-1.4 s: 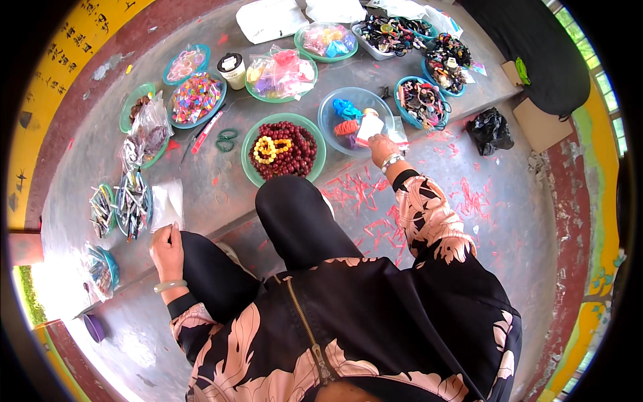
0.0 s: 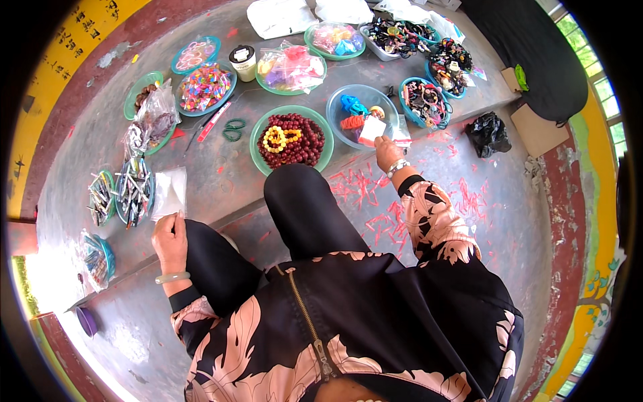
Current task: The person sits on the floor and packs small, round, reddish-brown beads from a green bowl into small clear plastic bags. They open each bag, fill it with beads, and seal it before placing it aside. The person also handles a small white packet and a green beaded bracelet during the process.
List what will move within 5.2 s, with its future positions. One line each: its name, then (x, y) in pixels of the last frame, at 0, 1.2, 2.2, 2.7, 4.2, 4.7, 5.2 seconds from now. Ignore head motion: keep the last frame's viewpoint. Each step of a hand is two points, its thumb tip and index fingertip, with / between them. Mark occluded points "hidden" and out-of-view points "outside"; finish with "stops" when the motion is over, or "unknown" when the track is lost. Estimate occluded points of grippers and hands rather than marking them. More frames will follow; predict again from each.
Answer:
small clear plastic bag with red strip: (172, 198) (168, 204) (167, 206) (167, 207) (224, 267) (231, 269) (230, 262)
left hand: (179, 216)/(177, 217) (175, 221)/(174, 225) (174, 221)/(173, 226) (175, 220)/(174, 227) (211, 268)/(215, 264) (210, 268)/(224, 264) (216, 262)/(226, 259)
right hand: (382, 151)/(378, 144) (372, 154)/(369, 151) (377, 147)/(374, 145) (368, 157)/(372, 154) (223, 250)/(223, 246) (227, 257)/(232, 254) (238, 263)/(239, 256)

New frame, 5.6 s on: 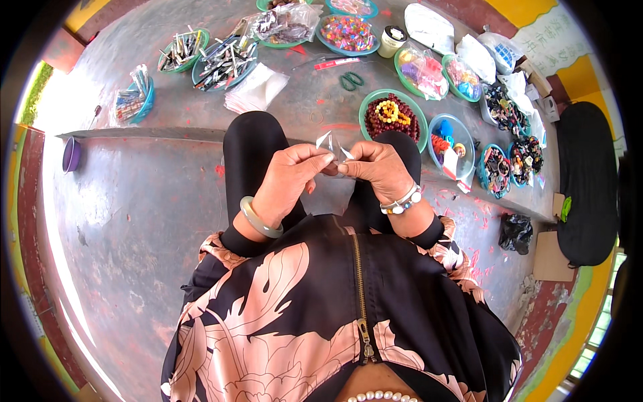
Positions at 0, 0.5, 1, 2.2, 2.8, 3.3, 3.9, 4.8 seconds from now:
small clear plastic bag with red strip: (335, 161) (337, 161) (336, 167) (326, 131) (346, 144) (345, 151) stops
left hand: (327, 156)/(333, 159) (329, 160)/(328, 164) (329, 160)/(329, 159) (314, 142)/(312, 141) (340, 164)/(342, 151) (335, 151)/(338, 150) (331, 146)/(338, 144) (332, 162)/(340, 154)
right hand: (344, 169)/(348, 164) (341, 162)/(341, 159) (342, 163)/(344, 161) (336, 160)/(328, 149) (353, 145)/(339, 147) (345, 160)/(337, 161) (356, 155)/(357, 138) (345, 160)/(344, 160)

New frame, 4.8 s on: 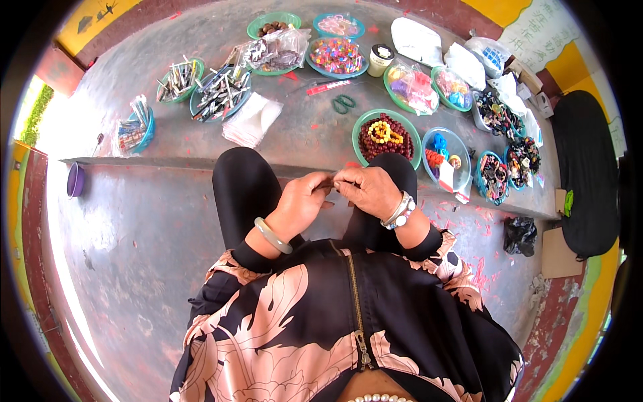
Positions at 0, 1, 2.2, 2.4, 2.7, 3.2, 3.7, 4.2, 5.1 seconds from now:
small clear plastic bag with red strip: (337, 181) (307, 108) (303, 98) (304, 97) (302, 96) (315, 102) (320, 105) (325, 101) (320, 94)
green beaded bracelet: (340, 106) (340, 106) (339, 108) (338, 111) (335, 104) (324, 83) (327, 87) (326, 97) (320, 100)
left hand: (327, 188)/(335, 180) (301, 100)/(307, 98) (295, 93)/(300, 93) (296, 92)/(301, 92) (293, 91)/(298, 93) (309, 98)/(313, 101) (314, 100)/(319, 101) (319, 95)/(325, 99) (316, 90)/(318, 92)
right hand: (339, 186)/(338, 186) (321, 111)/(316, 104) (337, 113)/(352, 108) (338, 117)/(347, 114) (336, 102)/(338, 102) (338, 79)/(334, 76) (335, 91)/(329, 85) (337, 93)/(332, 84) (333, 80)/(330, 84)

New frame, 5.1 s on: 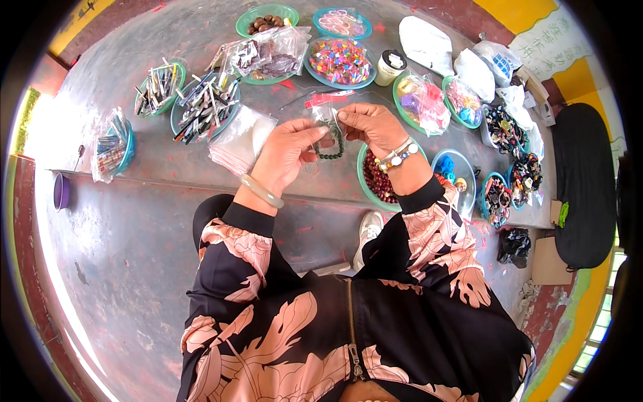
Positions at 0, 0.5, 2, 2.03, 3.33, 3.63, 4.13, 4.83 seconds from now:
small clear plastic bag with red strip: (327, 131) (330, 130) (330, 135) (330, 135) (320, 150) hidden hidden hidden
left hand: (321, 127)/(324, 128) (326, 131)/(328, 128) (308, 117)/(317, 117) (307, 117)/(317, 116) (315, 144)/(320, 145) (314, 143)/(318, 145) (314, 144)/(316, 147) (315, 143)/(318, 140)
right hand: (343, 113)/(339, 116) (338, 119)/(335, 118) (338, 117)/(336, 121) (338, 117)/(337, 122) (328, 144)/(330, 141) (327, 145)/(330, 141) (326, 147)/(327, 143) (328, 141)/(329, 139)

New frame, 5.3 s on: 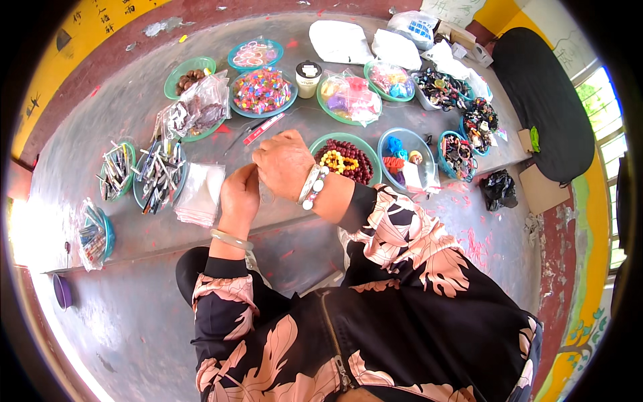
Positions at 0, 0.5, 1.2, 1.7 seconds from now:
right hand: (264, 168)/(265, 166) (267, 174)/(265, 170) (277, 152)/(278, 152) (272, 168)/(273, 165)

